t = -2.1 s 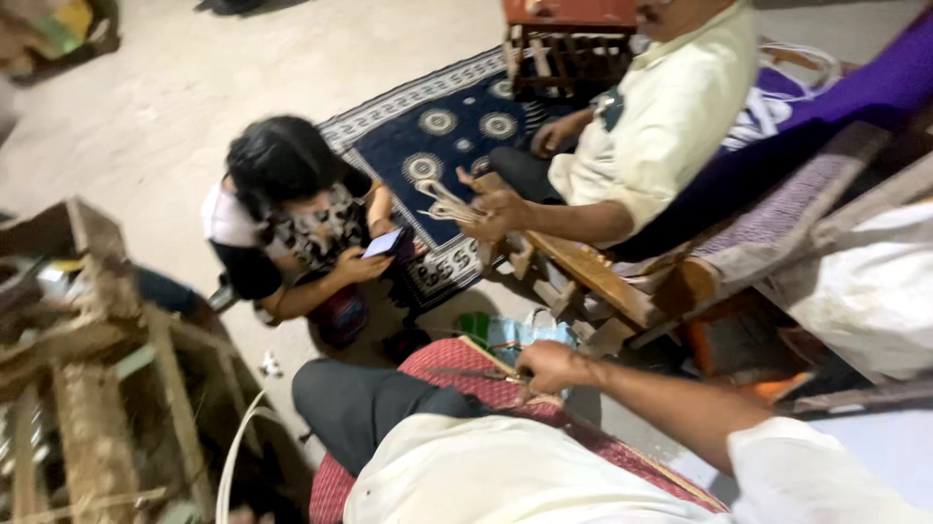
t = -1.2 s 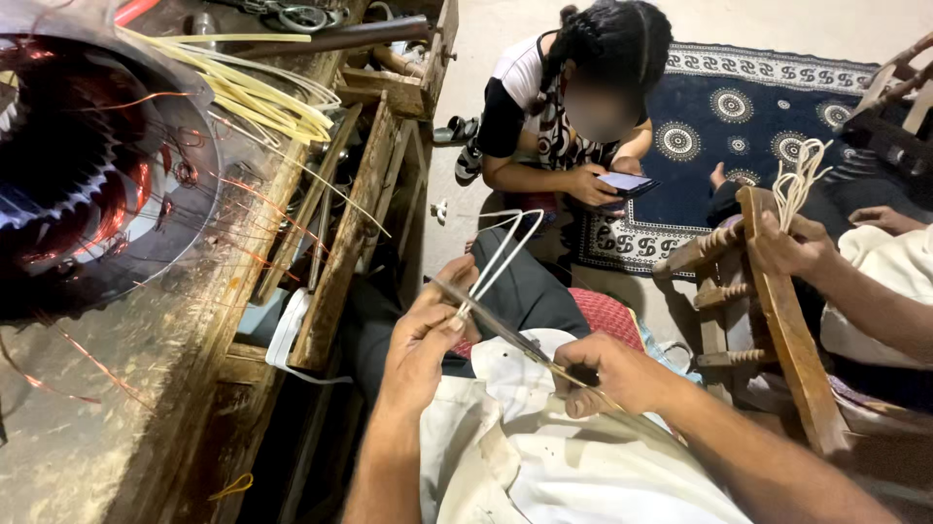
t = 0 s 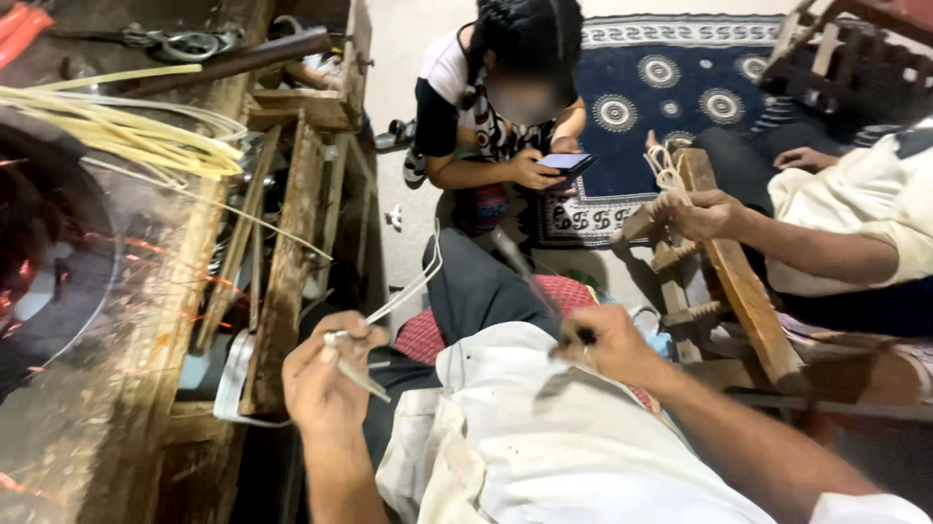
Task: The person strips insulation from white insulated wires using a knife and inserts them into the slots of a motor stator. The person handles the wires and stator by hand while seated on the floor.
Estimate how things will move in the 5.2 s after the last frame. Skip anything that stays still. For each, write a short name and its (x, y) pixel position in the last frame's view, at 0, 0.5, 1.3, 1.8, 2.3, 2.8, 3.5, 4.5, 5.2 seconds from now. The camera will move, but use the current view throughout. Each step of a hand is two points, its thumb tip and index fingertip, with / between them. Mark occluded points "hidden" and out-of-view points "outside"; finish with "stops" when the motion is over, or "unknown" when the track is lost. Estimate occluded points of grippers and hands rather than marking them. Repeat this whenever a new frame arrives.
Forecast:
large metal scissors: (545, 301) (601, 362) hidden hidden hidden hidden hidden hidden (608, 374)
white sleeving strands: (401, 295) (425, 313) (434, 323) (373, 293) (349, 308) (320, 325) (305, 340) (360, 325) (334, 319)
folded hank of white sleeving: (668, 175) (668, 175) (611, 203) outside outside stops
bunch of short white sleeving pieces: (357, 374) (366, 374) (375, 391) (344, 407) (308, 427) (307, 375) (287, 338) (257, 338) (220, 366)
left hand: (329, 350)/(355, 344) (331, 353)/(360, 354) (358, 370)/(386, 359) (364, 379)/(353, 341) (268, 398)/(294, 389) (258, 361)/(285, 341) (249, 337)/(267, 316) (310, 321)/(349, 313) (274, 343)/(314, 331)
right hand: (559, 358)/(569, 347) (624, 366)/(627, 355) (567, 235)/(559, 228) outside (276, 463)/(257, 439) (357, 338)/(354, 335) (344, 348)/(341, 336) (484, 284)/(488, 267) (602, 379)/(598, 345)

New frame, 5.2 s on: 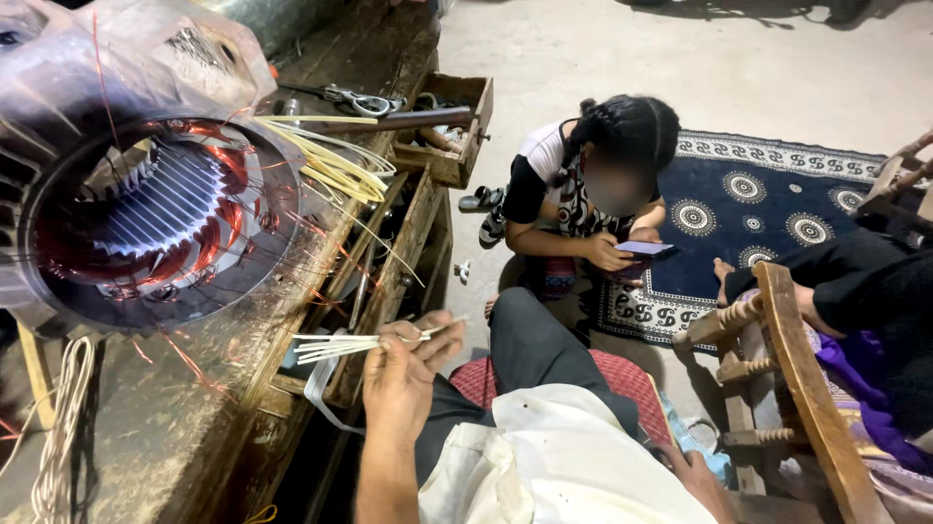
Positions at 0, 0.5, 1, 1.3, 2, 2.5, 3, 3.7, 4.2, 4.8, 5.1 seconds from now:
large metal scissors: (663, 458) (678, 464) (594, 402) (533, 394) (526, 371) (643, 373) (653, 445) hidden hidden hidden hidden
white sleeving strands: (437, 329) (429, 320) (451, 308) (478, 309) (517, 294) (471, 311) (499, 351) (522, 378) (520, 381) (509, 363) (507, 375)
bunch of short white sleeving pieces: (343, 346) (334, 348) (357, 325) (374, 327) (408, 322) (363, 343) (407, 337) (41, 490) (107, 415) (84, 462) (98, 439)
left hand: (388, 338)/(418, 336) (380, 340)/(407, 332) (401, 326)/(429, 326) (418, 330)/(453, 334) (451, 331)/(480, 341) (407, 348)/(427, 351) (455, 360)/(482, 361) (108, 500)/(131, 493) (98, 475)/(82, 469) (113, 473)/(9, 492) (124, 460)/(37, 469)
right hand: (655, 462)/(654, 426) (671, 465)/(677, 443) (639, 469)/(614, 415) (578, 480)/(567, 451) (586, 468)/(566, 453) (642, 419)/(662, 410) (655, 449)/(659, 446) (550, 387)/(542, 372) (547, 392)/(534, 375) (533, 379)/(520, 363) (532, 389)/(521, 376)

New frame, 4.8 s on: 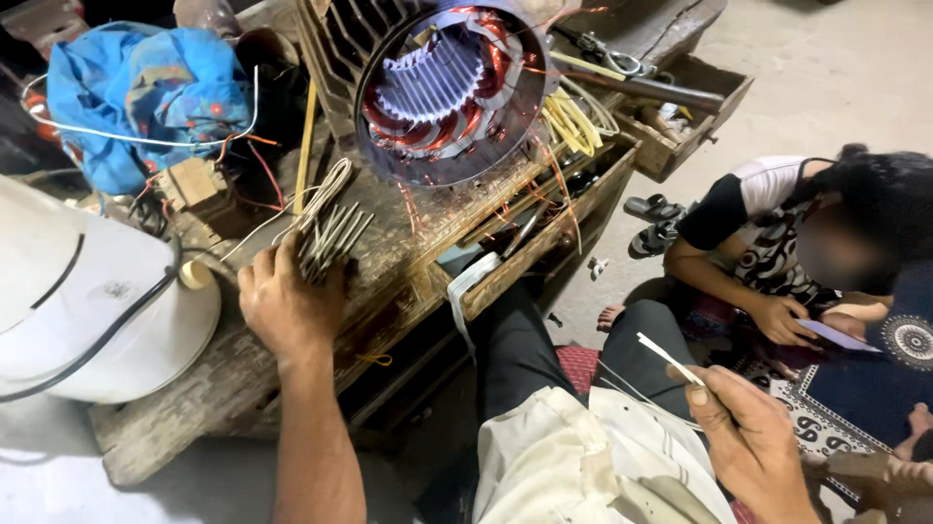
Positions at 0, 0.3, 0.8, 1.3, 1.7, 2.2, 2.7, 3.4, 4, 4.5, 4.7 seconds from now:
large metal scissors: hidden hidden hidden hidden hidden hidden hidden hidden (785, 480) (650, 371) (646, 370)
white sleeving strands: (671, 364) (663, 373) (677, 358) (648, 331) (612, 315) (649, 346) (664, 345) (645, 273) (675, 279) (698, 312) (698, 306)
bunch of short white sleeving pieces: (334, 240) (344, 231) (359, 243) stops
left hand: (338, 260)/(291, 232) (346, 256)/(305, 229) (435, 285)/(427, 281) (659, 339)/(668, 332) (608, 297)/(621, 308) (654, 372)/(660, 352) (610, 340)/(616, 345) (598, 289)/(602, 305) (609, 292)/(619, 295) (623, 322)/(629, 329) (623, 323)/(631, 327)
right hand: (690, 391)/(682, 371) (683, 400)/(676, 382) (694, 382)/(670, 375) (661, 362)/(642, 367) (655, 363)/(638, 365) (668, 367)/(663, 367) (736, 434)/(749, 425) outside outside (659, 458)/(659, 451) (661, 454)/(647, 450)

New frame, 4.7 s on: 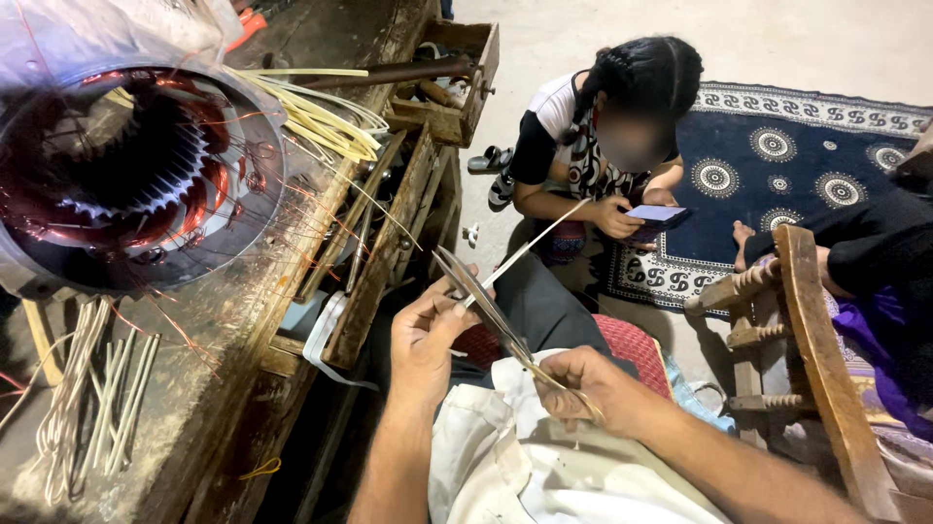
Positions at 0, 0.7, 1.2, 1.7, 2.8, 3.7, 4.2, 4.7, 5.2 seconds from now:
large metal scissors: (507, 335) (521, 385) (531, 302) (569, 240) (540, 252) (525, 264) (506, 284) (502, 286) (585, 259)
white sleeving strands: (513, 259) (467, 263) (483, 305) (467, 290) (459, 305) (447, 316) (452, 346) (418, 358) (458, 272)
left hand: (460, 309)/(470, 308) (406, 311)/(412, 304) (431, 313)/(440, 312) (407, 301)/(419, 295) (426, 297)/(446, 283) (399, 300)/(432, 308) (398, 299)/(371, 263) (508, 347)/(505, 327) (425, 297)/(437, 309)
right hand: (549, 407)/(543, 403) (547, 458)/(558, 423) (511, 332)/(523, 310) (530, 316)/(529, 311) (509, 329)/(512, 326) (504, 339)/(504, 338) (521, 350)/(510, 345) (533, 345)/(523, 332) (570, 354)/(595, 280)

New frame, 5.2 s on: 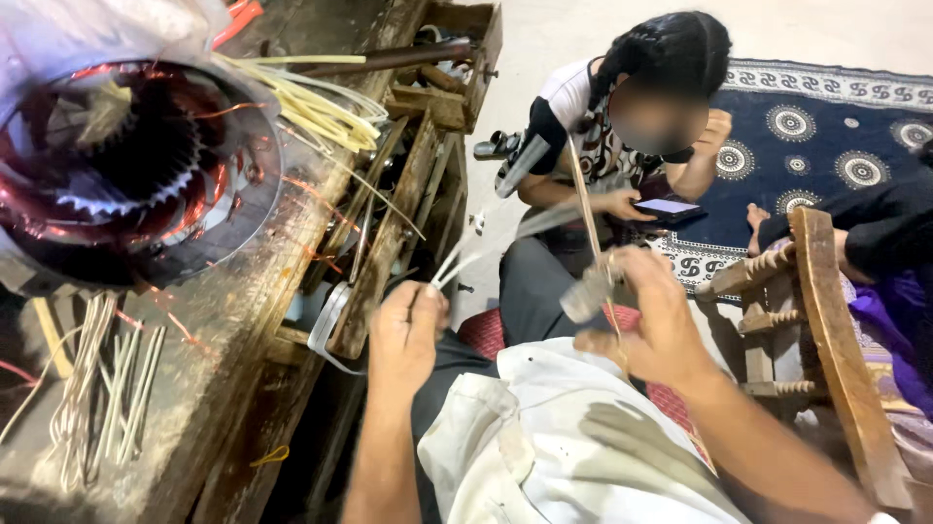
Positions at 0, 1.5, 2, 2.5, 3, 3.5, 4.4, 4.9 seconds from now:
large metal scissors: (595, 247) (496, 346) (639, 314) (657, 371) (650, 365) (634, 353) stops
white sleeving strands: (464, 262) (470, 280) (447, 283) (486, 299) (485, 309) (484, 292) (469, 291) (477, 304)
left hand: (431, 288)/(443, 300) (421, 309)/(442, 319) (368, 302)/(386, 296) (429, 287)/(452, 295) (441, 285)/(462, 293) (450, 276)/(474, 271) (441, 277)/(451, 263) (422, 288)/(388, 243)
right hand: (579, 345)/(605, 269) (533, 413)/(544, 412) (644, 367)/(662, 361) (671, 376)/(677, 373) (560, 326)/(551, 313) (531, 317)/(520, 322) (525, 326)/(511, 344) (533, 328)/(535, 335)

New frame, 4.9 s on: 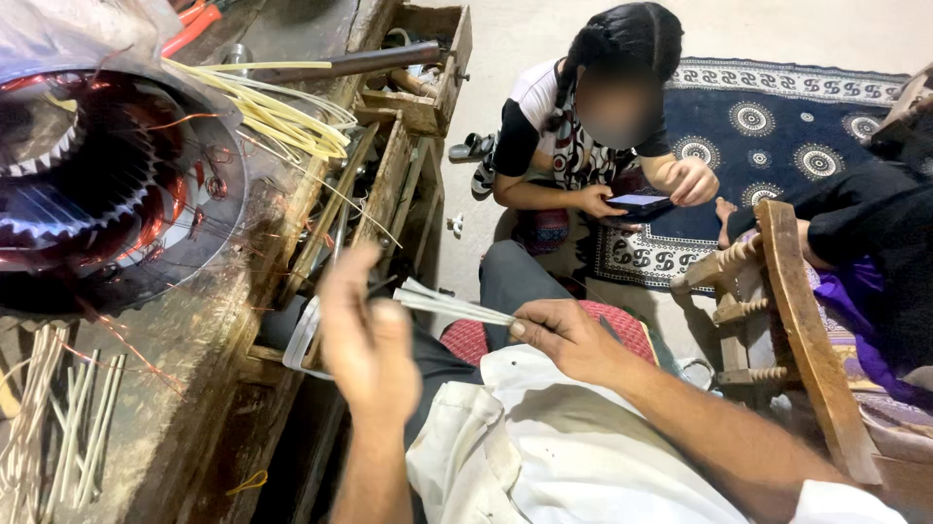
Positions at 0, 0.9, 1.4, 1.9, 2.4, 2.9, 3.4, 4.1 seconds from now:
large metal scissors: (612, 332) (612, 332) (631, 368) (619, 406) outside outside outside outside
white sleeving strands: (455, 307) (492, 269) (477, 260) (363, 277) outside outside outside outside
left hand: (393, 295)/(356, 249) (459, 299)/(468, 305) (451, 292)/(466, 300) (341, 325)/(365, 324) outside outside/(28, 483) outside/(1, 467) outside
right hand: (512, 329)/(515, 335) (633, 331)/(641, 324) (650, 412)/(650, 382) (652, 408)/(668, 386) (541, 407)/(512, 345) (247, 491)/(272, 466) (182, 467)/(226, 458) (200, 474)/(241, 453)

